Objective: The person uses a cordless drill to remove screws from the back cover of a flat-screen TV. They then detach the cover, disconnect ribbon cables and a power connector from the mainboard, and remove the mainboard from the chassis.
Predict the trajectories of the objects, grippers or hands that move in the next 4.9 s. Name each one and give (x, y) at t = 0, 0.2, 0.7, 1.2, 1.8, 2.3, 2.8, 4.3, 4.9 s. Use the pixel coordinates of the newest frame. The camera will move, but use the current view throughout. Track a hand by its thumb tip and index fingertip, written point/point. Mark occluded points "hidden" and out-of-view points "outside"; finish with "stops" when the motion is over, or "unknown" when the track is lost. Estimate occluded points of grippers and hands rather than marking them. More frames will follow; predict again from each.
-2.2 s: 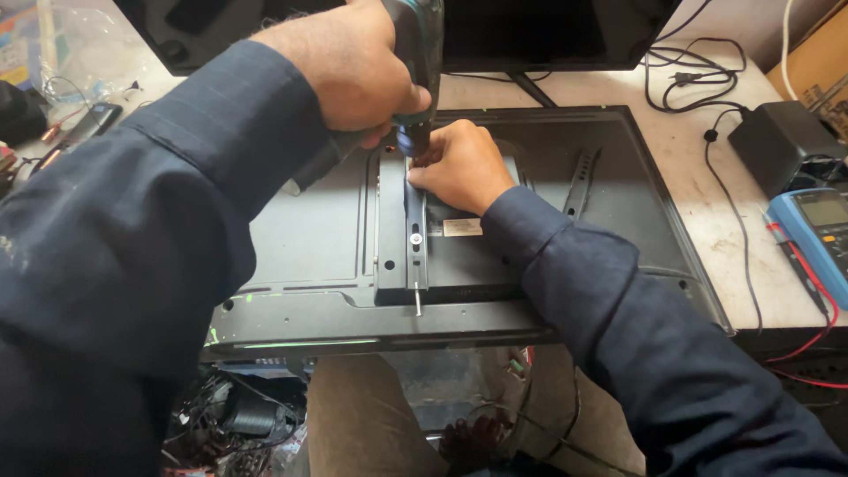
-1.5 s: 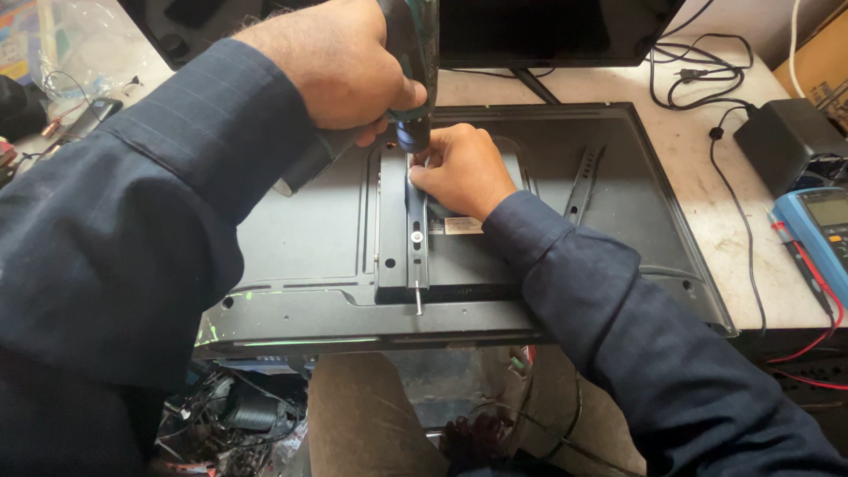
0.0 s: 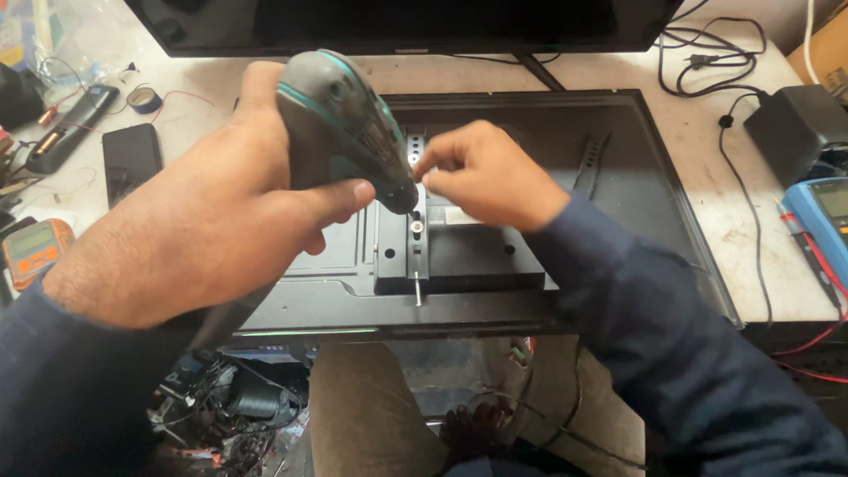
teal and grey cordless drill: (334, 146) (356, 143) (377, 135) (410, 128) (401, 127) (393, 126) (344, 119) (269, 224) (269, 224)
black metal mounting bracket: (417, 216) (417, 216) (417, 216) (417, 216) (417, 216) (417, 216) (432, 231) (406, 144) (499, 183)
left hand: (365, 190)/(305, 113) (383, 198)/(313, 111) (397, 195)/(322, 112) (415, 194)/(313, 13) (394, 223)/(339, 121) (392, 215)/(275, 66) (361, 200)/(276, 89) (376, 58)/(411, 93) (433, 161)/(404, 151)
right hand: (426, 178)/(418, 178) (430, 215)/(415, 208) (438, 220)/(424, 216) (428, 259)/(434, 244) (425, 254)/(425, 238) (426, 255)/(424, 236) (426, 249)/(427, 237) (428, 183)/(435, 150) (497, 192)/(512, 192)

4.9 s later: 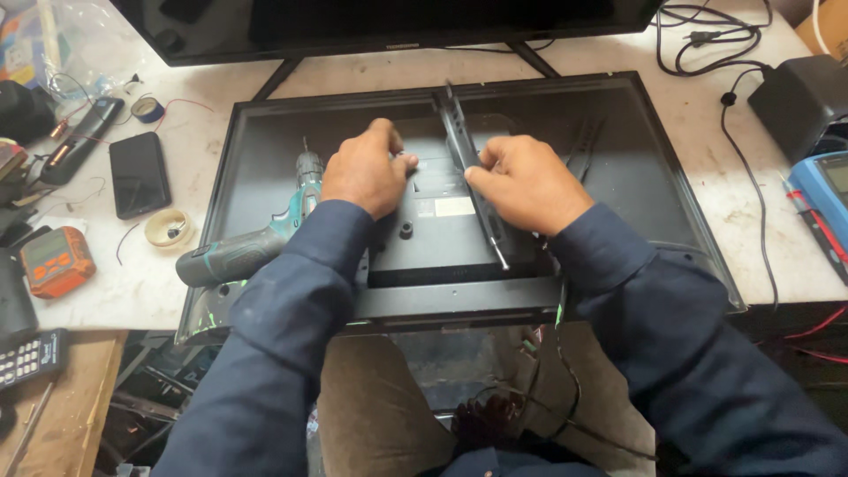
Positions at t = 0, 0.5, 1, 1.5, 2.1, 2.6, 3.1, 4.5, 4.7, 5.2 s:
teal and grey cordless drill: (276, 228) (276, 228) (276, 228) (276, 228) (276, 228) (276, 228) (276, 228) (304, 175) (255, 80) (545, 74)
black metal mounting bracket: (470, 166) (447, 154) (447, 154) (447, 154) (447, 154) (447, 154) (610, 92) outside (746, 44) (746, 44)
black metal mounting bracket: (582, 152) (582, 152) (582, 152) (582, 152) (582, 152) (582, 152) (582, 152) outside (767, 30) (767, 30)
small black spacer: (405, 231) (395, 213) hidden hidden hidden hidden hidden hidden hidden hidden
left hand: (416, 150)/(392, 143) (285, 221)/(306, 221) (166, 177)/(190, 158) (135, 175)/(143, 171) (182, 188)/(128, 172) (142, 180)/(120, 152) (264, 233)/(261, 155) (269, 224)/(266, 123) (256, 170)/(265, 114) (511, 172)/(464, 115)
right hand: (470, 174)/(486, 174) (379, 211)/(386, 199) (188, 222)/(160, 205) (414, 228)/(399, 202) (542, 249)/(527, 226) (465, 190)/(492, 154) (588, 137)/(624, 126) (737, 27)/outside (653, 51)/(671, 9) (521, 202)/(502, 154)

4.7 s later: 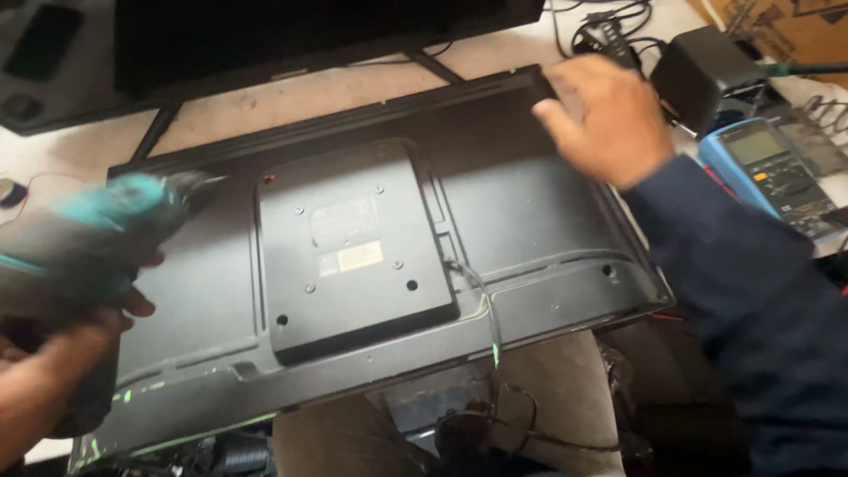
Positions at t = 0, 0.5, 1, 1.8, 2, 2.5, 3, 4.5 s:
teal and grey cordless drill: (86, 258) (349, 254) (359, 251) (359, 247) (361, 243) (369, 249) (369, 247) (217, 208)
left hand: (138, 314)/(141, 247) (378, 323)/(327, 255) (377, 311)/(321, 257) (387, 303)/(328, 244) (379, 303)/(321, 251) (379, 312)/(317, 240) (381, 312)/(317, 233) (265, 277)/(212, 197)
right hand: (534, 109)/(542, 67) (420, 309)/(391, 262) (417, 305)/(401, 274) (415, 298)/(395, 273) (415, 301)/(396, 275) (428, 305)/(391, 268) (429, 298)/(406, 269) (392, 275)/(395, 275)

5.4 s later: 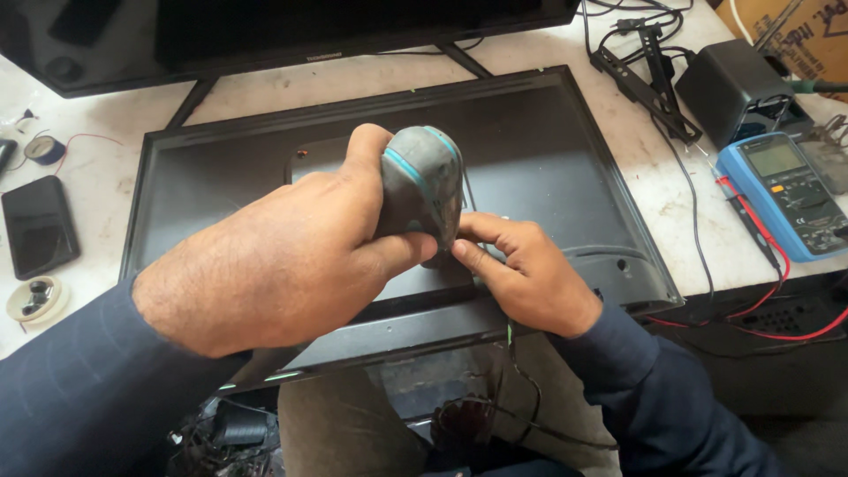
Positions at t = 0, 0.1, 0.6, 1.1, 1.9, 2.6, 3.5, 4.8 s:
teal and grey cordless drill: (416, 192) (420, 192) (436, 198) (420, 196) (265, 185) (206, 254) (204, 252) (189, 257)
left hand: (433, 240)/(378, 181) (429, 244)/(375, 185) (443, 255)/(382, 192) (440, 249)/(371, 186) (312, 244)/(252, 176) (224, 310)/(154, 248) (214, 324)/(128, 255) (203, 319)/(109, 247)
right hand: (457, 248)/(436, 237) (457, 248)/(437, 239) (467, 247)/(439, 236) (468, 251)/(449, 242) (448, 234)/(433, 227) (307, 294)/(287, 275) (295, 291)/(273, 278) (308, 302)/(275, 278)

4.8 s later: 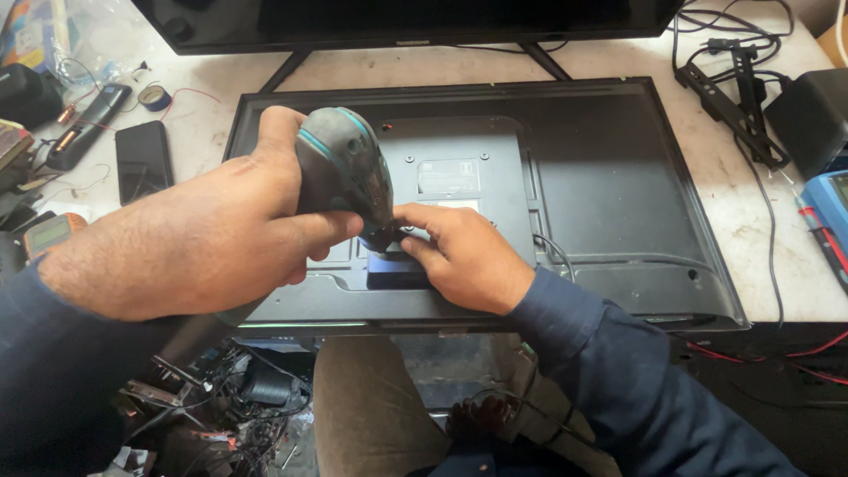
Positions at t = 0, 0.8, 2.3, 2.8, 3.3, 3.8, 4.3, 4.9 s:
teal and grey cordless drill: (338, 176) (269, 109) (345, 32) (346, 34) (343, 37) (347, 39) (344, 38) (279, 11)
left hand: (344, 228)/(275, 158) (323, 141)/(270, 88) (365, 43)/outside (364, 44)/outside (363, 50)/(307, 6) (365, 50)/(308, 3) (362, 48)/(307, 10) (300, 19)/outside
right hand: (405, 245)/(381, 219) (415, 209)/(416, 213) (386, 61)/(399, 112) (386, 62)/(394, 111) (385, 73)/(373, 101) (384, 74)/(382, 110) (386, 75)/(385, 107) (408, 85)/(395, 128)

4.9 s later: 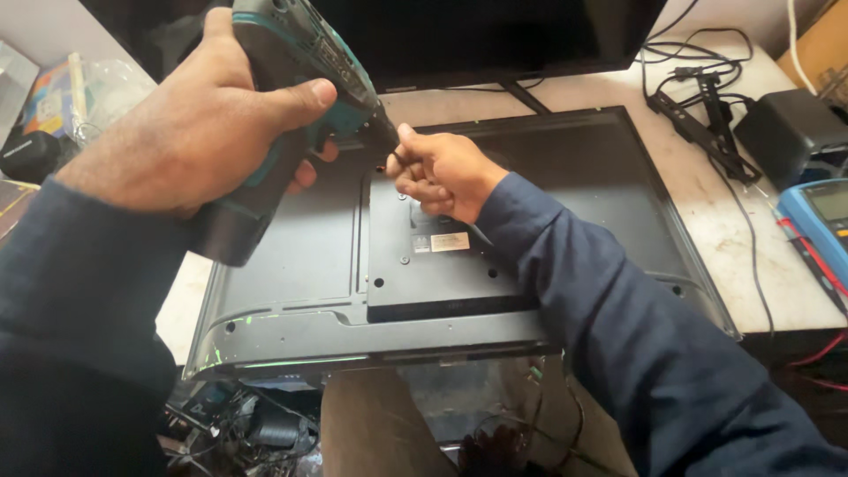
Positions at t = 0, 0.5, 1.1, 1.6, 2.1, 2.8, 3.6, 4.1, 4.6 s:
teal and grey cordless drill: (298, 86) (339, 100) (345, 96) (351, 97) (330, 80) (312, 75) (55, 302) (87, 295) (86, 302)
left hand: (318, 93)/(262, 47) (364, 105)/(306, 69) (366, 106)/(316, 74) (372, 110)/(311, 77) (351, 93)/(290, 45) (340, 68)/(341, 85) (92, 335)/(5, 294) (104, 333)/(3, 267) (108, 336)/(17, 277)
right hand: (408, 133)/(399, 172) (388, 129)/(370, 120) (379, 135)/(361, 129) (381, 138)/(362, 130) (385, 142)/(364, 130) (375, 154)/(366, 144) (204, 300)/(193, 307) (204, 308)/(190, 315) (205, 312)/(192, 316)

